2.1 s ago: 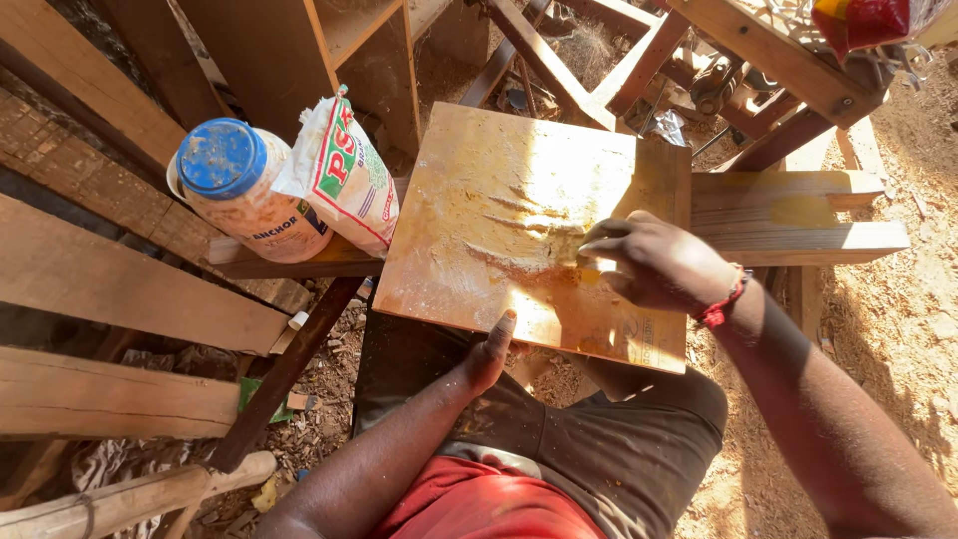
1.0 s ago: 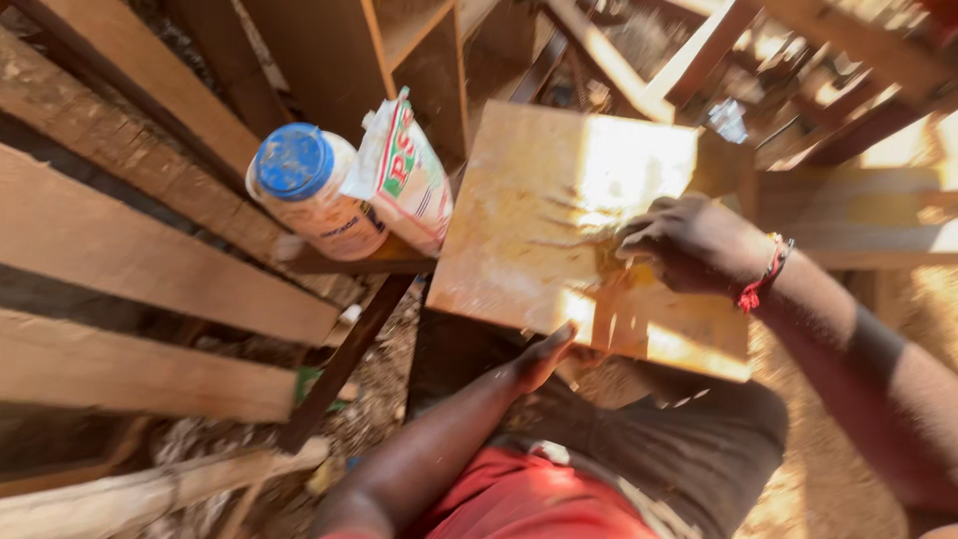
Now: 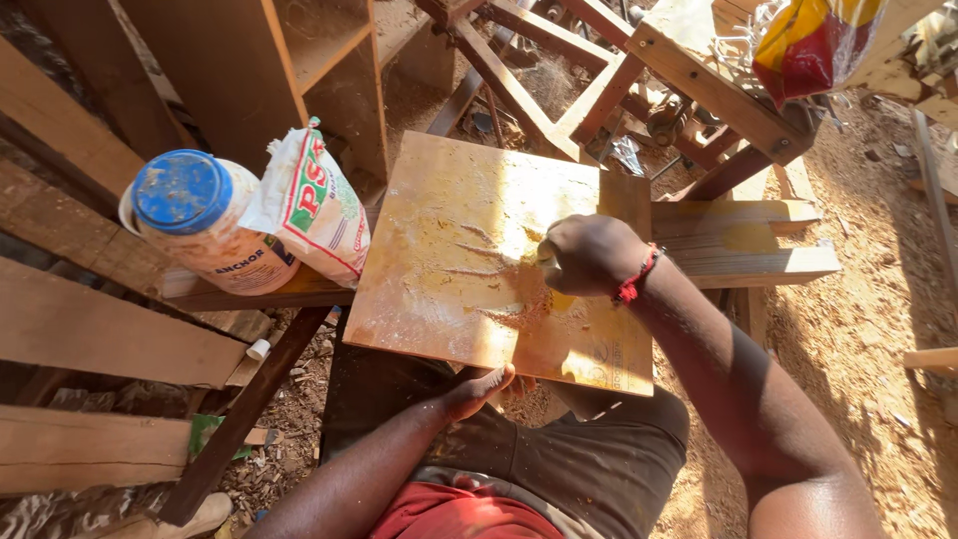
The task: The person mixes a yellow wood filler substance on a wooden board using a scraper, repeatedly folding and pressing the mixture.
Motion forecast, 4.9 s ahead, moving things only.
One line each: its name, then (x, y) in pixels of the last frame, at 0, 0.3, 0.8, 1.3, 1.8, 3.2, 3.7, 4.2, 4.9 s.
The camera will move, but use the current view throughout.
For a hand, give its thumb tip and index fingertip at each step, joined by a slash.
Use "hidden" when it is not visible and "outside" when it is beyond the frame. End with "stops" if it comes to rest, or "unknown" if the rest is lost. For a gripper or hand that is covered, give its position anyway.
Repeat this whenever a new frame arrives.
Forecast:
small hand scraper: (542, 256) (555, 264) (533, 230) (536, 234) (539, 242) (453, 264) (510, 275) (496, 310) (586, 258)
left hand: (507, 371)/(524, 385) (509, 367)/(522, 377) (517, 375)/(521, 385) (509, 370)/(519, 381) (513, 377)/(519, 381) (517, 379)/(516, 362) (515, 383)/(507, 386) (514, 378)/(510, 364) (496, 359)/(511, 356)
right hand: (554, 272)/(555, 267) (569, 288)/(558, 273) (548, 221)/(562, 231) (553, 241)/(565, 251) (551, 244)/(563, 245) (476, 264)/(455, 248) (540, 277)/(513, 275) (519, 305)/(507, 316) (603, 261)/(594, 253)

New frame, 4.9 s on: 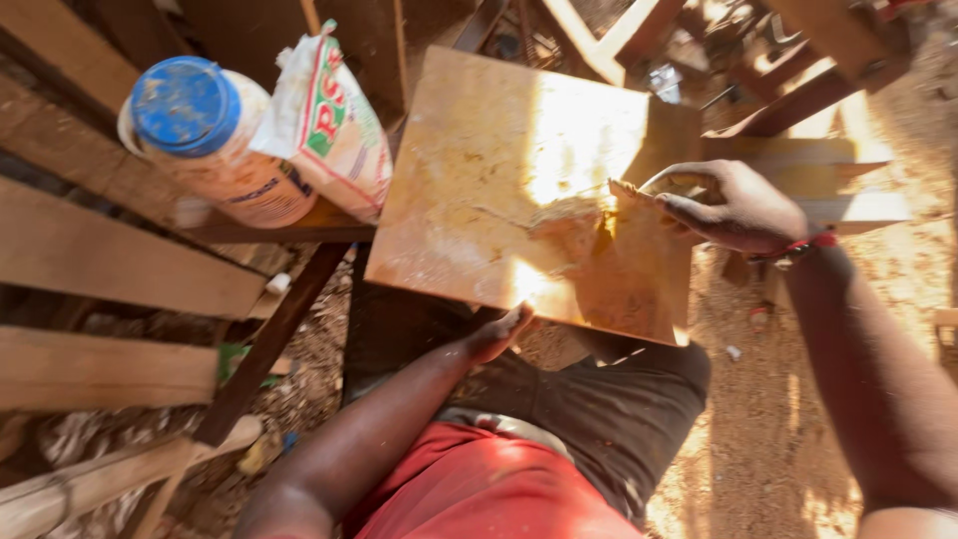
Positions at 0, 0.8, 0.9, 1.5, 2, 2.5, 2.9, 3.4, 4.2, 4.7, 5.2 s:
small hand scraper: (644, 201) (655, 213) (658, 213) (626, 214) (624, 218) (620, 239) (609, 227) (594, 211) (639, 221) (636, 215) (573, 231)
left hand: (525, 305)/(539, 302) (532, 310)/(546, 316) (532, 316)/(532, 331) (532, 314)/(533, 332) (532, 312)/(531, 335) (532, 309)/(530, 330) (532, 309)/(530, 322) (534, 313)/(529, 312) (533, 320)/(536, 322) (536, 309)/(536, 321) (536, 310)/(534, 314)
right hand: (664, 205)/(652, 196) (681, 215)/(681, 191) (681, 205)/(688, 192) (629, 210)/(640, 205) (636, 221)/(638, 199) (623, 226)/(621, 218) (643, 249)/(627, 221) (618, 235)/(599, 204) (648, 252)/(624, 229) (664, 240)/(640, 222) (589, 281)/(579, 273)

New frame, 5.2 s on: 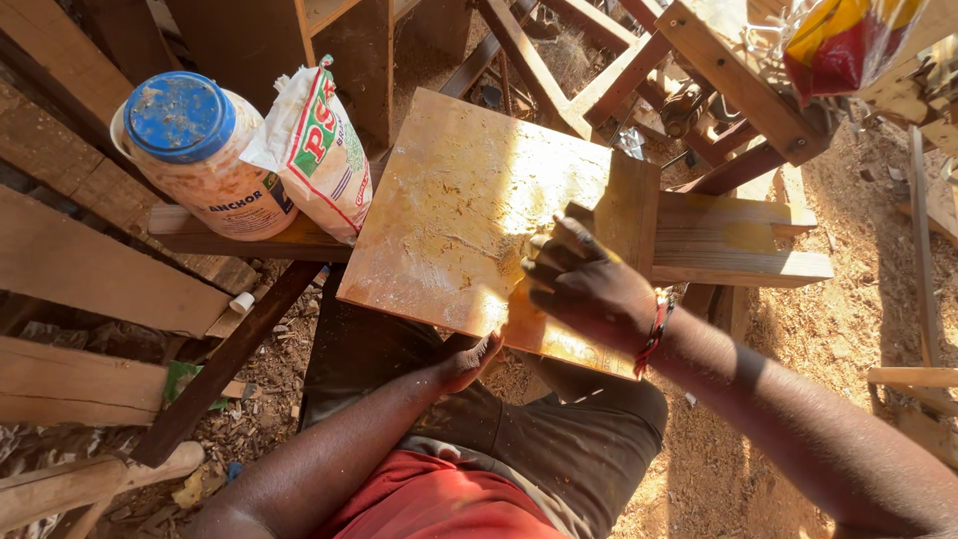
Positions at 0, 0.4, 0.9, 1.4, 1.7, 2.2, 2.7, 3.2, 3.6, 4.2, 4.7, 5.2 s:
small hand scraper: (536, 255) (558, 237) (603, 251) (583, 236) (539, 219) (537, 232) (600, 244) (605, 261) (571, 229) (558, 237) (604, 264) (600, 252)
right hand: (550, 301)/(541, 294) (594, 263)/(562, 254) (616, 272)/(605, 263) (609, 268)/(583, 234) (564, 232)/(539, 227) (568, 250)/(542, 249) (605, 268)/(594, 250) (621, 280)/(606, 273) (591, 232)/(583, 227) (570, 239)/(583, 243) (611, 287)/(611, 277) (633, 288)/(611, 263)

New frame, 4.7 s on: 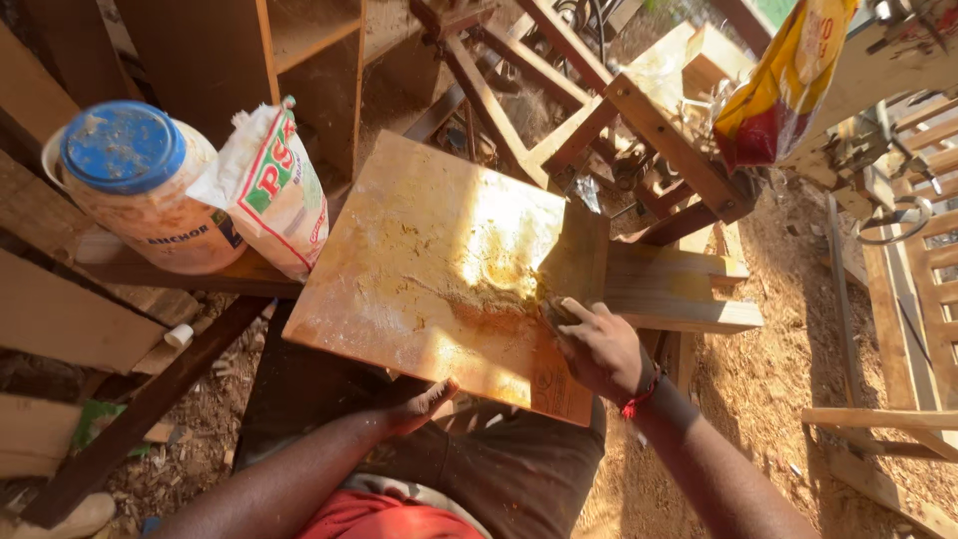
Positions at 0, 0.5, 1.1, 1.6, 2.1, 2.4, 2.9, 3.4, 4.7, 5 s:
small hand scraper: (555, 313) (551, 301) (478, 273) (466, 300) (523, 289) (555, 301) (550, 298) (536, 283) (519, 280) (534, 297)
left hand: (455, 381)/(449, 369) (458, 385)/(457, 369) (448, 388)/(441, 376) (448, 393)/(434, 384) (442, 381)/(446, 369) (446, 388)/(445, 373) (460, 384)/(454, 354) (461, 390)/(455, 367) (446, 377)/(456, 378) (447, 388)/(449, 371)
right hand: (561, 336)/(562, 326) (582, 337)/(562, 312) (517, 291)/(507, 294) (479, 299)/(478, 292) (555, 318)/(524, 297) (569, 333)/(545, 308) (558, 307)/(563, 288) (540, 288)/(558, 290) (531, 277)/(530, 282) (548, 327)/(531, 309)

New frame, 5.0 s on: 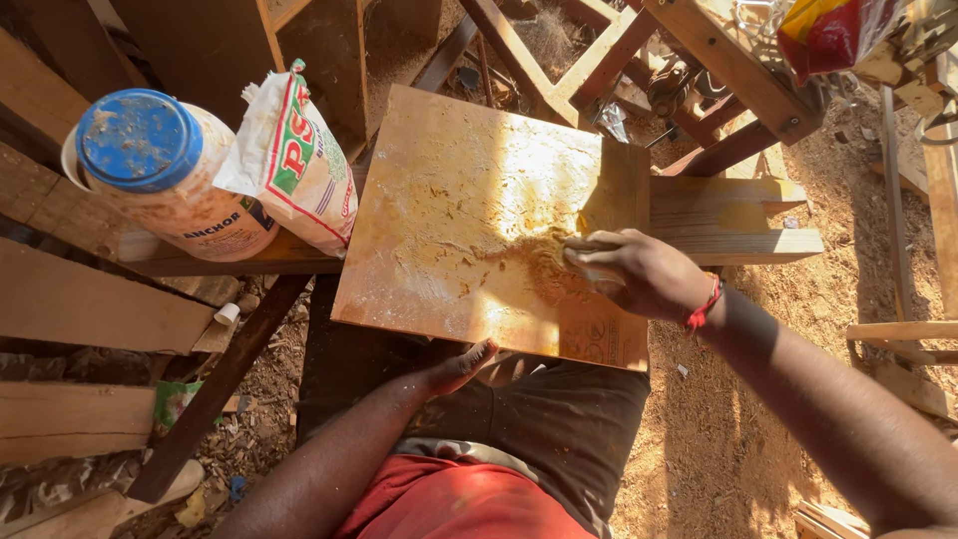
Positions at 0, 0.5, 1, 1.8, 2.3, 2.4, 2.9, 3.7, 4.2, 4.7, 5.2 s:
small hand scraper: (578, 252) (601, 231) (578, 243) (619, 248) (591, 220) (585, 212) (625, 223) (610, 251) (578, 249) (574, 245) (496, 234)
left hand: (489, 348)/(488, 329) (490, 343)/(485, 320) (491, 337)/(477, 317) (486, 342)/(476, 327) (481, 332)/(478, 340) (484, 336)/(480, 322) (498, 344)/(475, 306) (498, 333)/(500, 347) (497, 342)/(496, 347) (487, 339)/(496, 339) (489, 344)/(475, 306)
right hand: (594, 281)/(576, 264) (609, 267)/(598, 262) (571, 305)/(561, 296) (633, 266)/(619, 259) (601, 235)/(598, 228) (588, 227)/(590, 223) (625, 227)/(647, 244) (603, 229)/(603, 246) (586, 239)/(571, 236) (581, 278)/(562, 255) (522, 225)/(512, 244)

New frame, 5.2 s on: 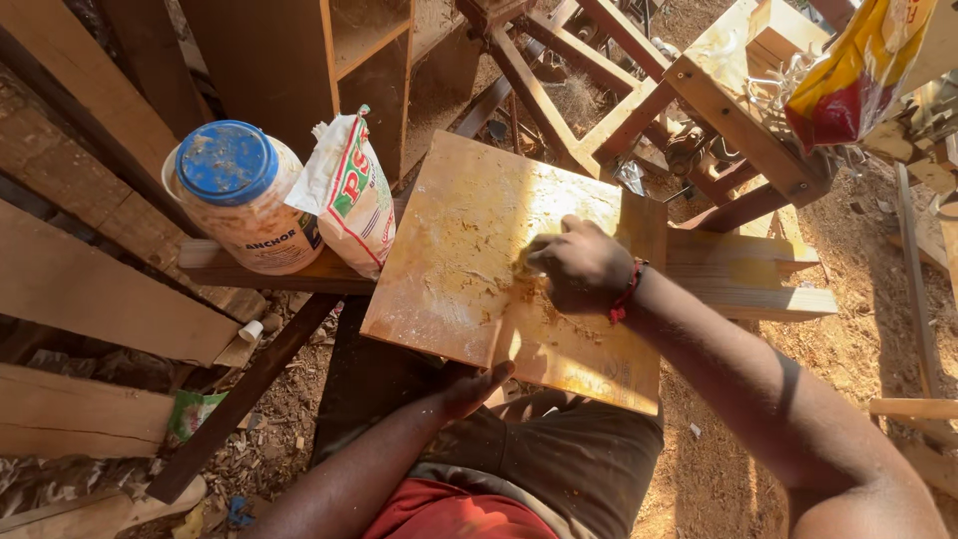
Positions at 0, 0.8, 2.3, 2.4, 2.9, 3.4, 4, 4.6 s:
small hand scraper: (528, 264) (612, 307) (596, 284) (584, 275) (618, 306) (599, 313) (604, 292) (599, 301)
left hand: (513, 369)/(499, 331) (509, 366)/(502, 346) (506, 352)/(517, 352) (500, 349)/(513, 350) (492, 362)/(506, 362) (498, 356)/(511, 358) (483, 361)/(489, 352) (485, 356)/(491, 351)
right hand: (554, 257)/(543, 274) (620, 336)/(610, 316) (594, 248)/(594, 262) (589, 247)/(586, 260) (648, 333)/(623, 307) (618, 327)/(601, 313) (621, 318)/(606, 295) (605, 321)/(597, 311)

